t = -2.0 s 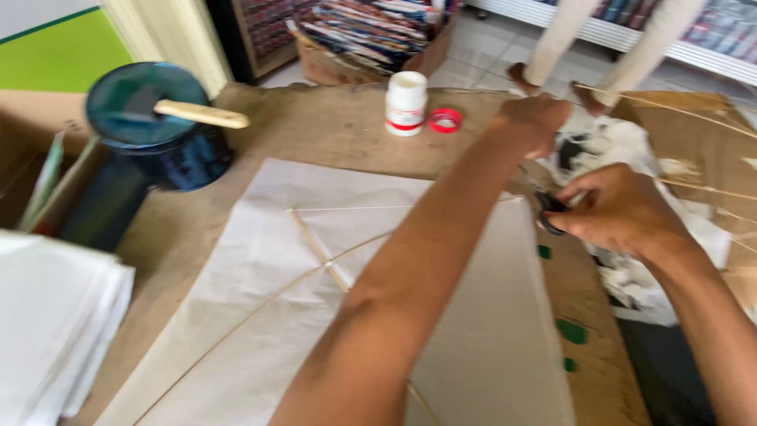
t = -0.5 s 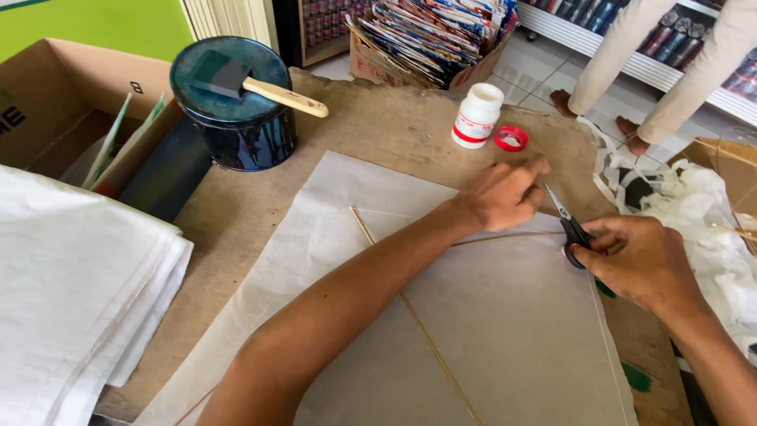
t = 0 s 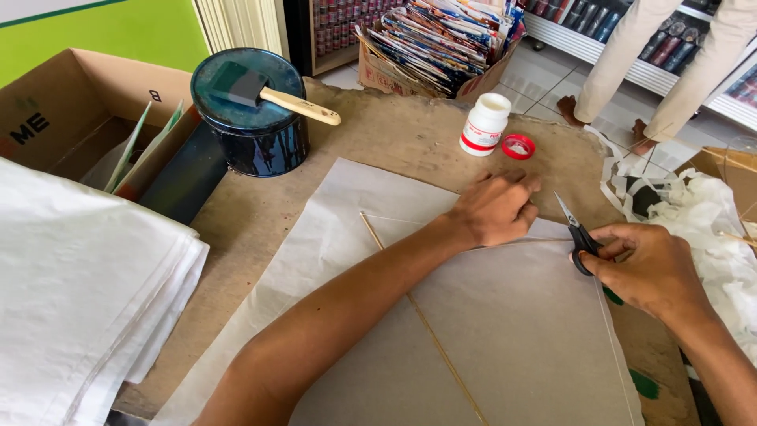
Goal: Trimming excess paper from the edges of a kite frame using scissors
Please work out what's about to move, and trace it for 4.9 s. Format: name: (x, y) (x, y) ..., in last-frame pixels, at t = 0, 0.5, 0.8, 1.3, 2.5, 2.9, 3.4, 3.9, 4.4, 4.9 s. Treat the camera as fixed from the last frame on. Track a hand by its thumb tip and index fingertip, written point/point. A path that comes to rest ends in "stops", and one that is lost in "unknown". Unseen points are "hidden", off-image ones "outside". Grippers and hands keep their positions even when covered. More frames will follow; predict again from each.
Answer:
black-handled scissors: (577, 234) (579, 232) (578, 232) (586, 237) (607, 212) (599, 218) (610, 215) (589, 221) (591, 220) (595, 220)
white kite paper with bamboo frame: (420, 314) (421, 308) (415, 303) (428, 295) (428, 297) (425, 299) (425, 302) (423, 304) (423, 305) (420, 299)
left hand: (528, 206)/(532, 193) (536, 216)/(520, 216) (540, 220)/(527, 216) (549, 229)/(538, 215) (555, 228)/(543, 220) (557, 229)/(544, 221) (557, 230)/(549, 226) (560, 234)/(543, 228) (568, 247)/(555, 245) (559, 250)/(556, 247)
right hand: (580, 259)/(586, 239) (583, 259)/(584, 240) (581, 258)/(587, 238) (588, 259)/(594, 234) (602, 242)/(607, 211) (608, 246)/(606, 217) (608, 244)/(609, 212) (599, 246)/(596, 216) (601, 247)/(600, 216) (607, 247)/(601, 216)

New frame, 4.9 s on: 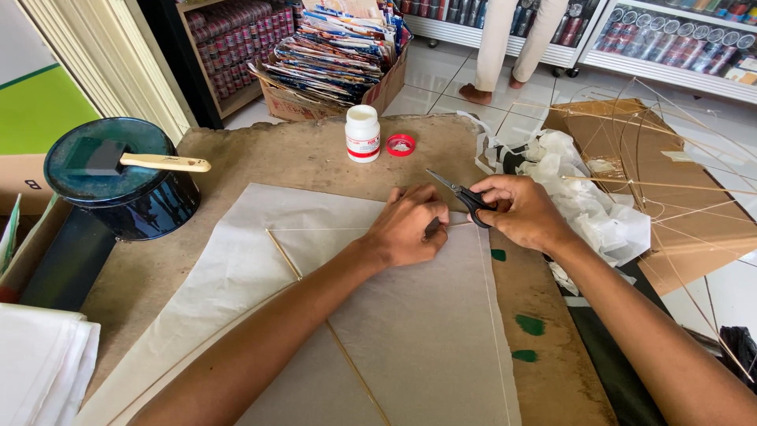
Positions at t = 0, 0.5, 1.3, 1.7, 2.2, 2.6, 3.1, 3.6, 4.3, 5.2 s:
left hand: (441, 230)/(438, 229) (427, 222)/(428, 214) (428, 226)/(428, 214) (429, 225)/(428, 216) (426, 223)/(426, 218) (424, 224)/(429, 213) (427, 223)/(433, 211) (427, 224)/(434, 205) (421, 214)/(420, 200) (384, 214)/(368, 199)
right hand: (479, 216)/(469, 190) (474, 219)/(468, 194) (476, 220)/(465, 195) (475, 218)/(466, 192) (472, 220)/(462, 193) (471, 215)/(462, 188) (467, 222)/(454, 194) (477, 214)/(462, 186) stops

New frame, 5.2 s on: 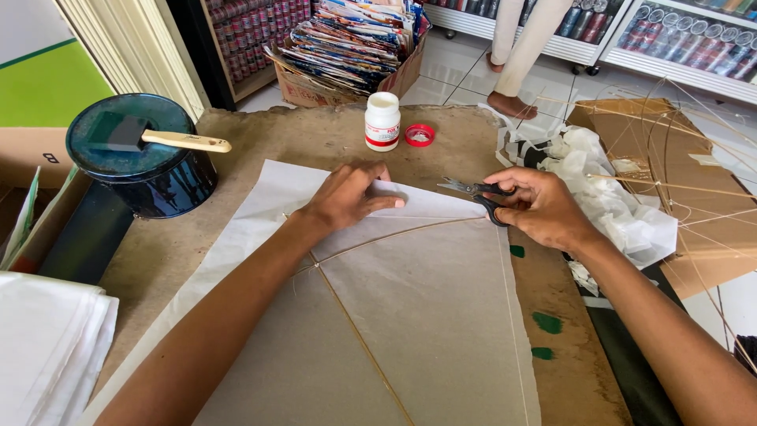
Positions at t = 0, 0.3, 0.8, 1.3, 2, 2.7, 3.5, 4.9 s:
white kite paper with bamboo frame: (349, 302) (352, 299) (352, 299) (354, 293) stops
left hand: (400, 205)/(385, 189) (398, 205)/(378, 188) (379, 189)/(354, 174) (377, 167)/(362, 164) (348, 152)/(333, 159) (348, 149)/(333, 159) (340, 144)/(327, 156) (424, 199)/(424, 177)
right hand: (494, 216)/(482, 180) (499, 217)/(488, 180) (501, 216)/(489, 180) (502, 210)/(493, 174) (502, 213)/(494, 176) stops

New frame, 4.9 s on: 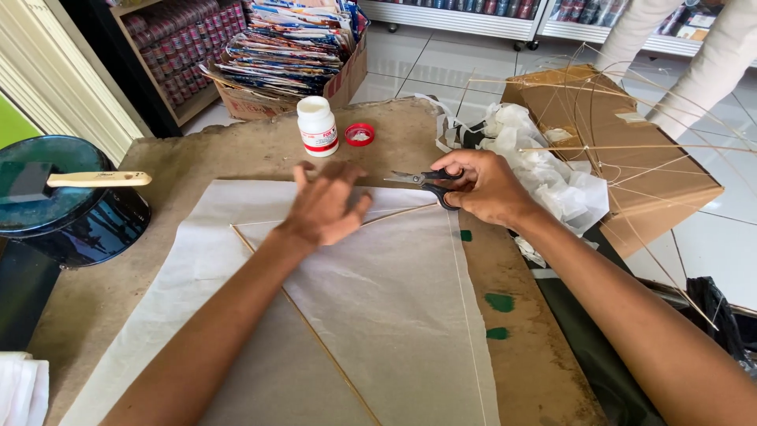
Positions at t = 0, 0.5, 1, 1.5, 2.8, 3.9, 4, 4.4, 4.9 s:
black-handled scissors: (425, 180) (425, 176) (435, 168) (439, 162) (431, 174) (436, 171) (437, 169) stops
left hand: (366, 200)/(364, 177) (400, 202)/(392, 184) (399, 206)/(398, 194) (401, 207)/(397, 199) (403, 210)/(425, 209) (399, 209)/(431, 206) stops
right hand: (447, 199)/(434, 168) (448, 196)/(436, 164) (455, 190)/(444, 159) (456, 186)/(447, 154) (452, 200)/(443, 165) (453, 199)/(448, 164) (454, 198)/(450, 163) (458, 194)/(450, 161) (460, 187)/(451, 154)

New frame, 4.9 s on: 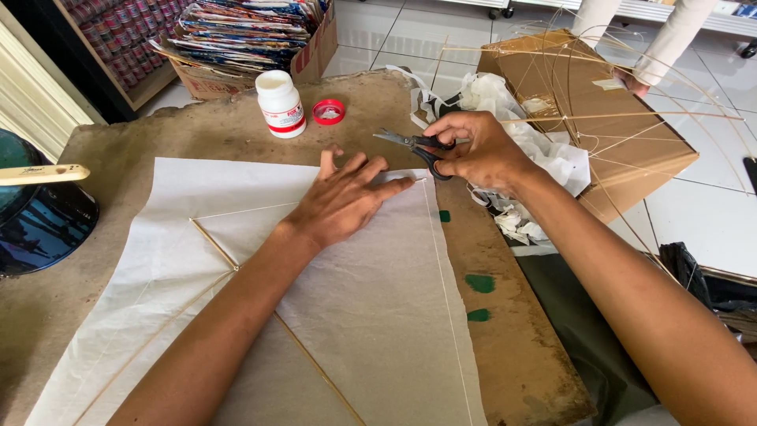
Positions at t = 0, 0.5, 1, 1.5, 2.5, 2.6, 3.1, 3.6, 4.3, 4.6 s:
black-handled scissors: (415, 143) (430, 162) (425, 153) (433, 167) (451, 174) stops
left hand: (379, 193)/(407, 185) (380, 196)/(401, 190) (378, 193)/(401, 188) (379, 198)/(402, 186) (380, 191)/(384, 190) stops
right hand: (437, 166)/(426, 130) (446, 188)/(437, 156) (438, 183)/(429, 157) (451, 192)/(447, 169) (476, 192)/(465, 161) (478, 193)/(464, 161) (479, 191)/(463, 161) (486, 184)/(466, 160) stops

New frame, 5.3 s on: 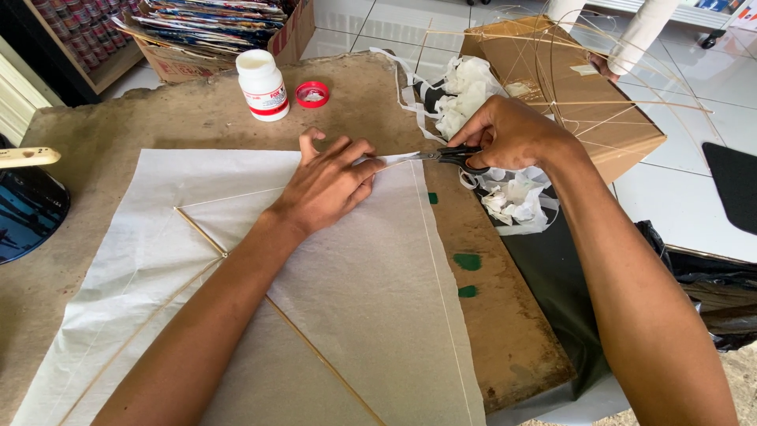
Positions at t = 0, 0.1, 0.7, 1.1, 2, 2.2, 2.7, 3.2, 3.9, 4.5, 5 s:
black-handled scissors: (440, 155) (440, 156) (433, 157) (432, 157) (423, 160) (421, 162) (417, 163) (418, 163) (416, 157) (413, 155) (409, 156)
left hand: (370, 175)/(371, 173) (369, 174)/(371, 174) (370, 174)/(373, 174) (370, 173)/(371, 173) (366, 174)/(367, 169) (367, 175)/(368, 168) (359, 168)/(361, 170) stops
right hand: (472, 164)/(453, 145) (470, 165)/(452, 144) (466, 167)/(447, 146) (465, 168)/(446, 146) (457, 169)/(438, 152) (455, 170)/(435, 152) (450, 176)/(430, 152) (449, 173)/(431, 153) (449, 172)/(428, 148) (440, 172)/(426, 146) (435, 172)/(421, 145)

